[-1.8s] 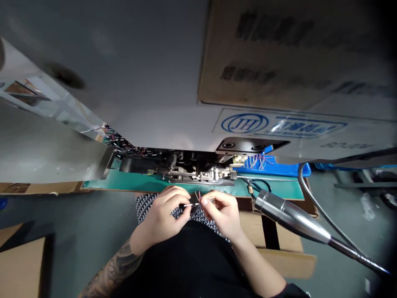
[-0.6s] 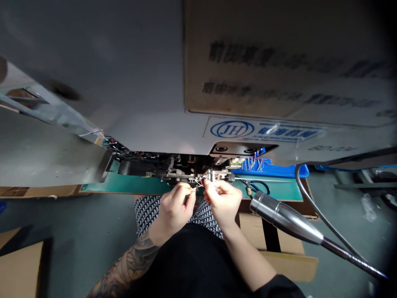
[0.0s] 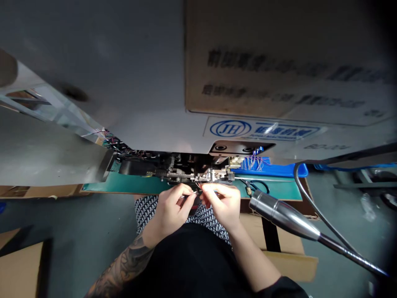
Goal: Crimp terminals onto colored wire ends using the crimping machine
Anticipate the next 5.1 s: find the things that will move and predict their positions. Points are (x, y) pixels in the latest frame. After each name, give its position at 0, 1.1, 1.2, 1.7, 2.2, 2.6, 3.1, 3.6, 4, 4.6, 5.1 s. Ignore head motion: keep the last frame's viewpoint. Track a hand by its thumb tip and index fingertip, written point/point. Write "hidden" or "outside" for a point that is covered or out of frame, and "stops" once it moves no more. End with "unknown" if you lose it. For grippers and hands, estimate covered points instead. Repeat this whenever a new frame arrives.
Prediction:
right hand: (202, 185)/(199, 192) (200, 183)/(199, 188) (199, 185)/(199, 191) (201, 181)/(200, 192) (199, 195)/(199, 197) (205, 181)/(203, 189) (202, 194)/(201, 195) (208, 181)/(206, 189) (205, 188)/(202, 191) (204, 179)/(205, 192) (201, 183)/(199, 186)

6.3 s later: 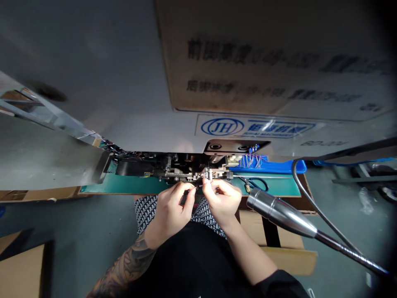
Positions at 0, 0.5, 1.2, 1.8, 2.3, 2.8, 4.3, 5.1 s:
multicolored wire harness with black sleeve: (198, 187) (198, 190) (198, 193) (197, 194) (198, 190) (198, 195) (197, 195) (197, 201)
left hand: (191, 189)/(194, 192) (191, 192)/(193, 196) (193, 193)/(195, 197) (192, 193)/(195, 197) (193, 189)/(195, 194) (193, 194)/(195, 199) (196, 199)/(194, 199) (198, 203)/(202, 194)
right hand: (205, 179)/(205, 191) (202, 184)/(201, 189) (202, 193)/(201, 197) (199, 194)/(200, 195) (202, 190)/(199, 192) (200, 195)/(201, 200) (207, 190)/(205, 182) (200, 197)/(198, 197)

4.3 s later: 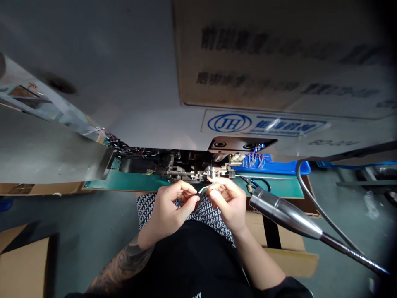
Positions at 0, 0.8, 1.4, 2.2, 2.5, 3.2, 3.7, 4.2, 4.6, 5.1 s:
multicolored wire harness with black sleeve: (198, 194) (199, 199) (199, 201) stops
left hand: (197, 197)/(196, 197) (200, 201)/(203, 193) (201, 204)/(204, 194) (202, 205)/(205, 195) (202, 204)/(205, 195) (202, 206)/(205, 197) stops
right hand: (208, 189)/(207, 181) (201, 195)/(200, 195) (202, 195)/(201, 200) (208, 193)/(204, 200) (206, 195)/(204, 200) (206, 195)/(204, 203) (206, 196)/(205, 202) stops

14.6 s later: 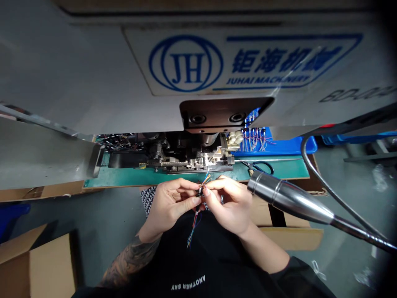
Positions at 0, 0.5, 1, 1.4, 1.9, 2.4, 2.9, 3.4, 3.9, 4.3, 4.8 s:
multicolored wire harness with black sleeve: (199, 198) (199, 198) (199, 199) (200, 200) (199, 200) (198, 201) (200, 202) (200, 202) (200, 202) (198, 201) (180, 191)
left hand: (201, 200)/(201, 190) (202, 200)/(200, 193) (202, 201)/(199, 194) (203, 202)/(201, 197) (202, 202)/(199, 197) (201, 203)/(196, 196) (202, 204)/(198, 197) (202, 206)/(200, 196) (203, 205)/(202, 195) (202, 205)/(202, 192) (185, 195)/(191, 185)
right hand: (206, 189)/(203, 192) (205, 188)/(203, 195) (205, 190)/(203, 196) (204, 191)/(204, 195) (205, 191)/(204, 200) (206, 191)/(202, 193) (206, 194)/(202, 198) stops

